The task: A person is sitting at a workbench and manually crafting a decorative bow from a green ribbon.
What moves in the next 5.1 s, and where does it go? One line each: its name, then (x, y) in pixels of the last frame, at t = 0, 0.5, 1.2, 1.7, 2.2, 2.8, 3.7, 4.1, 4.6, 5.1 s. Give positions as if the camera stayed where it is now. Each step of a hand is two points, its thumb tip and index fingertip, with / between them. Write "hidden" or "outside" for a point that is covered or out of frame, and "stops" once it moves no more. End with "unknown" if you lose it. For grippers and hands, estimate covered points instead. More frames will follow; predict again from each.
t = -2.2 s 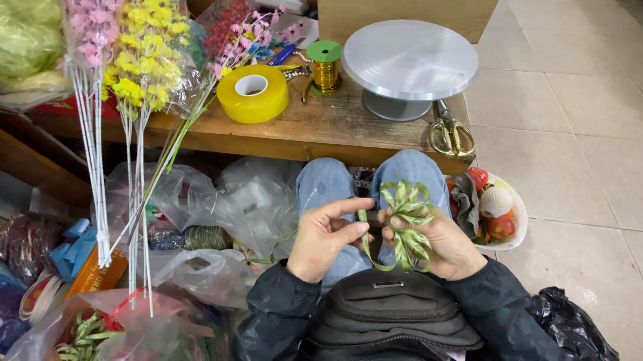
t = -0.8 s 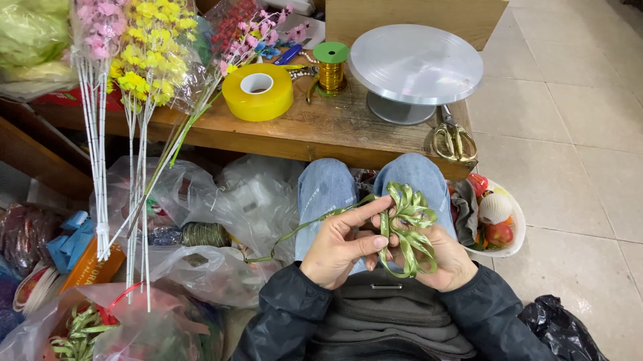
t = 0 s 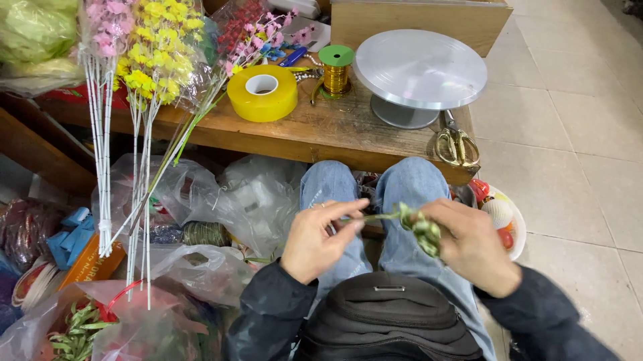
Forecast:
green ribbon bow: (422, 229) (460, 226) (413, 218) (407, 221) (413, 218) (461, 208) (436, 211) (441, 216) (410, 227) (407, 226)
left hand: (359, 225)/(365, 201) (372, 228)/(380, 219) (378, 230)/(380, 196) (385, 236)/(384, 198) (382, 230)/(374, 179) (334, 217)/(345, 210) (337, 207)/(356, 195) (379, 228)/(385, 196) (379, 234)/(384, 197) (389, 238)/(392, 196)
right hand: (435, 217)/(410, 225) (494, 212)/(466, 193) (394, 214)/(390, 205) (385, 213)/(380, 211) (394, 214)/(390, 204) (440, 209)/(438, 196) (414, 207)/(415, 190) (412, 217)/(415, 198) (389, 223)/(387, 218) (383, 218)/(380, 215)

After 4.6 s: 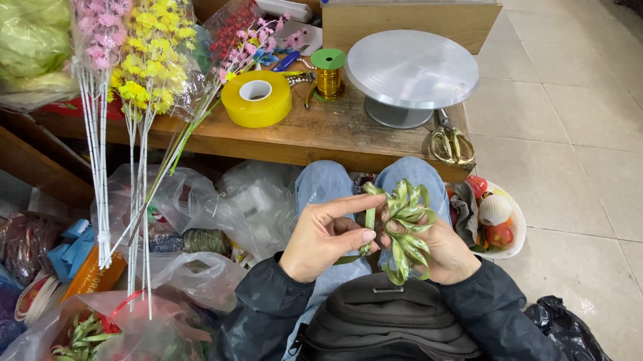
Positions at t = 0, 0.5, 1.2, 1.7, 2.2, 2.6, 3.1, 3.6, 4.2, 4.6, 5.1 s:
green ribbon bow: (405, 227) (402, 226) (436, 205) (476, 186) (468, 220) (418, 219) (402, 224) (398, 226) (391, 215) (394, 215) (396, 213)
left hand: (374, 235)/(378, 198) (384, 239)/(386, 197) (355, 219)/(356, 194) (358, 231)/(366, 218) (322, 182)/(317, 182) (369, 208)/(364, 194) (368, 225)/(368, 198) (379, 229)/(375, 201) (400, 222)/(372, 199) (390, 229)/(375, 210) (382, 222)/(379, 215)
right hand: (384, 224)/(382, 218) (378, 220)/(375, 216) (412, 197)/(417, 188) (463, 175)/(470, 166) (450, 214)/(454, 207) (399, 216)/(397, 209) (382, 219)/(380, 214) (375, 218)/(374, 212) (380, 219)/(388, 191) (387, 223)/(399, 189) (389, 215)/(406, 194)

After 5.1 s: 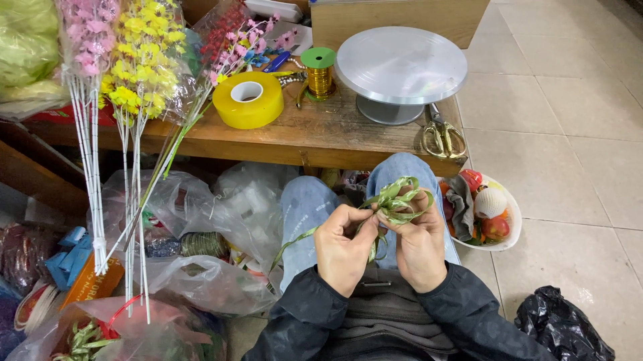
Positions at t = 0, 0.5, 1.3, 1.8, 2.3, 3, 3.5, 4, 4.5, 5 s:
green ribbon bow: (390, 209) (387, 210) (376, 111) (526, 1) (535, 92) (423, 206) (414, 146) (438, 133) (352, 124) (347, 141)
gold-handled scissors: (440, 132) (440, 132) (441, 135) (482, 229) (465, 218) (585, 231) (419, 246) (403, 220) (439, 139) (442, 143)
left hand: (376, 218)/(373, 211) (379, 212)/(372, 210) (360, 120)/(355, 117) (525, 1)/(513, 11) (527, 102)/(511, 100) (414, 206)/(411, 203) (410, 142)/(404, 137) (435, 135)/(432, 127) (348, 122)/(342, 118) (345, 138)/(341, 134)
right hand: (383, 211)/(398, 189) (381, 210)/(395, 194) (439, 150)/(449, 147) (472, 276)/(477, 197) (439, 230)/(459, 179) (560, 237)/(590, 224) (413, 290)/(422, 228) (396, 254)/(404, 208) (435, 149)/(447, 143) (379, 185)/(375, 165)

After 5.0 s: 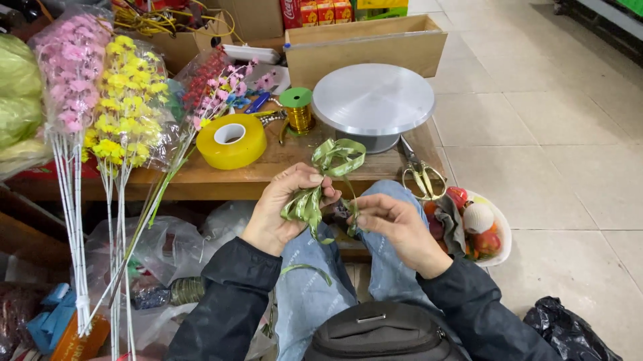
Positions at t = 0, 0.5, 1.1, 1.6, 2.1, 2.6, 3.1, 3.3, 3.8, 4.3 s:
green ribbon bow: (323, 180) (318, 207) (320, 210) (347, 220) (370, 221) (371, 220) (372, 244) (369, 249) (375, 272) (359, 304)
left hand: (321, 179)/(317, 175) (315, 208)/(311, 210) (318, 212)/(316, 209) (346, 223)/(340, 222) (361, 237)/(359, 227) (359, 228)/(361, 226) (364, 242)/(364, 243) (358, 250)/(357, 249) (365, 256)/(363, 250) (359, 289)/(359, 286)
right hand: (358, 220)/(353, 200) (384, 222)/(383, 206) (382, 221)/(381, 213) (354, 237)/(350, 234) (366, 235)/(378, 233) (365, 231)/(374, 235) (365, 240)/(370, 245) (372, 242)/(367, 249) (375, 266)/(379, 269) (387, 250)/(385, 236)

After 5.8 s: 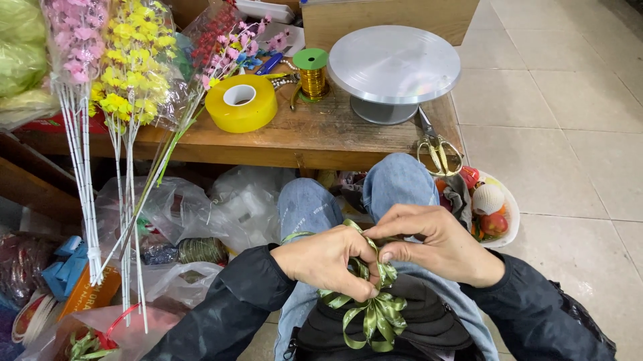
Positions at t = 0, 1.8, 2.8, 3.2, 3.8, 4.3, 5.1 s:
green ribbon bow: (372, 296) hidden (406, 328) (460, 333) (441, 324) (438, 340) (410, 303)
left hand: (372, 291)/(373, 292) (456, 297)/(471, 315) (460, 316)/(464, 324) (440, 328)/(454, 331) (427, 311)/(421, 313) (421, 316)/(409, 327) (412, 281)/(411, 272)
right hand: (381, 256)/(365, 237) (623, 314)/(631, 331) outside/(569, 360) (543, 313)/(519, 315) (470, 263)/(458, 276) (482, 294)/(469, 301) (417, 267)/(413, 266)

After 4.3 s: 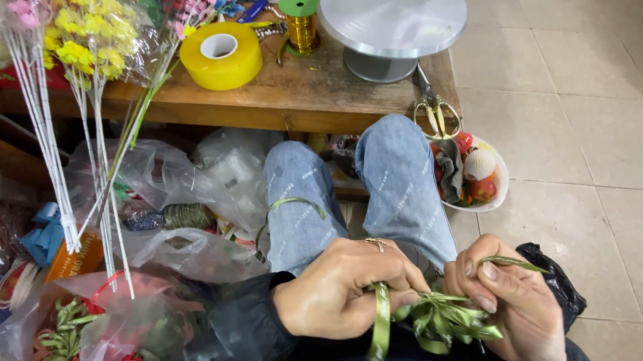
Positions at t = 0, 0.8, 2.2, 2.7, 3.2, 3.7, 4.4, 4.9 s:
green ribbon bow: (437, 316) (405, 275) (377, 262) (379, 195) (376, 180) (361, 181) (368, 199) (376, 190)
left hand: (421, 293)/(407, 303) (409, 253)/(408, 244) (394, 245)/(393, 243) (383, 211)/(366, 162) (359, 180)/(348, 167) (353, 179)/(344, 170) (373, 192)/(351, 155) (378, 193)/(368, 176)
right hand: (485, 268)/(471, 275) (414, 237)/(409, 237) (416, 286)/(402, 274) (415, 207)/(397, 179) (414, 162)/(423, 146) (394, 193)/(394, 182) (370, 190)/(366, 180) (381, 181)/(387, 168)

